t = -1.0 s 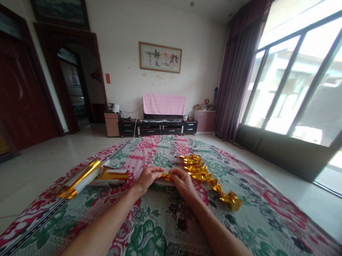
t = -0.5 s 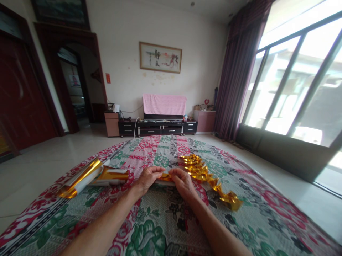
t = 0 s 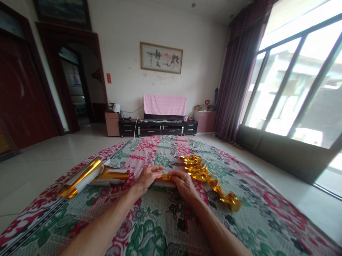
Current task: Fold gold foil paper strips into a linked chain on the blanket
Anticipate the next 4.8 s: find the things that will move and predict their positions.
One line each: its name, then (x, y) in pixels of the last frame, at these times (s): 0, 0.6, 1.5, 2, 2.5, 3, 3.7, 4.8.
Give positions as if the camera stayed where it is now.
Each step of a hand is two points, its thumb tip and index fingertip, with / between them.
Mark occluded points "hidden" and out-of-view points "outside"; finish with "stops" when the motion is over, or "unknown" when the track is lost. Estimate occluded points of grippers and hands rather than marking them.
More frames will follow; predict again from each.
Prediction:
left hand: (163, 175)/(165, 170) (163, 176)/(166, 172) (163, 178)/(167, 177) (165, 177)/(166, 179) (162, 178)/(167, 174) (163, 176)/(164, 178) (163, 175)/(165, 178) (168, 171)/(167, 174)

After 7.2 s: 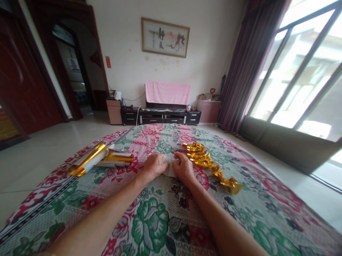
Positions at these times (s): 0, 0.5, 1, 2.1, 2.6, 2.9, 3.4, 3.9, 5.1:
left hand: (167, 163)/(164, 161) (168, 164)/(170, 168) (170, 166)/(171, 169) (165, 167)/(167, 165) (161, 164)/(168, 163) (166, 167)/(168, 165) (167, 169)/(169, 165) (165, 172)/(170, 164) (165, 166)/(170, 161)
right hand: (176, 163)/(174, 154) (178, 163)/(177, 155) (180, 159)/(178, 152) (172, 166)/(169, 167) (171, 167)/(167, 170) (170, 167)/(167, 169) (169, 170)/(168, 167) stops

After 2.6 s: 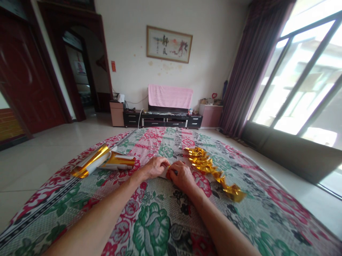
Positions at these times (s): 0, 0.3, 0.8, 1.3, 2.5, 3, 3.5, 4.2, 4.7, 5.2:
left hand: (163, 168)/(170, 167) (168, 172)/(170, 169) (168, 174)/(171, 169) (167, 176)/(172, 168) (167, 170)/(172, 165) (165, 169)/(171, 165) (164, 169)/(170, 165) (162, 173)/(170, 172) (162, 173)/(170, 170) (166, 173)/(171, 174)
right hand: (173, 171)/(169, 174) (172, 171)/(169, 173) (171, 174)/(170, 171) (172, 178)/(171, 169) (172, 175)/(171, 171) (171, 176)/(169, 174) (167, 182)/(165, 174) (176, 177)/(169, 173) (173, 175)/(170, 173) (178, 172)/(173, 177)

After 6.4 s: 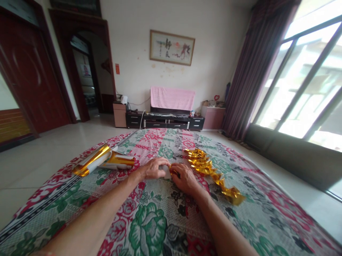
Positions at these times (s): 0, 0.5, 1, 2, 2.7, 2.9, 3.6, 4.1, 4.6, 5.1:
left hand: (164, 172)/(171, 167) (172, 170)/(172, 171) (173, 173)/(173, 169) (174, 174)/(175, 171) (174, 174)/(174, 172) (173, 173)/(175, 170) (173, 174)/(175, 167) (169, 170)/(172, 170) stops
right hand: (174, 175)/(169, 173) (180, 170)/(173, 168) (178, 171)/(172, 172) (178, 173)/(172, 175) (182, 173)/(173, 167) (177, 170)/(171, 166) (177, 171)/(173, 160) (175, 171)/(170, 171) (173, 173)/(170, 171) (173, 174)/(170, 170)

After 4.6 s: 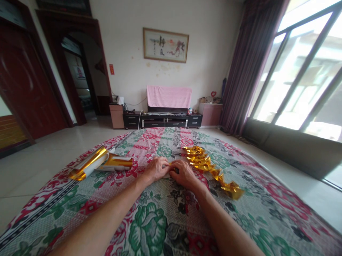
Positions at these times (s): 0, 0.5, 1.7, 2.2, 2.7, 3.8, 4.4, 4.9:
left hand: (170, 168)/(170, 168) (169, 167)/(170, 167) (166, 173)/(167, 172) (162, 174)/(167, 171) (164, 175)/(167, 175) (167, 173)/(166, 173) stops

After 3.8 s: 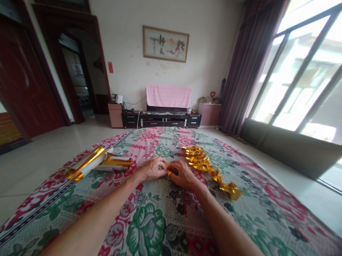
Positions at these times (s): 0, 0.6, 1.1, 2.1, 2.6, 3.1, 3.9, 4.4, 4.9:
left hand: (166, 173)/(165, 173) (165, 172)/(164, 173) (165, 173)/(164, 172) (166, 173)/(165, 172) (165, 172)/(166, 172) (165, 172)/(165, 171) (156, 162)/(158, 163) (160, 164)/(158, 165) (161, 164)/(160, 165)

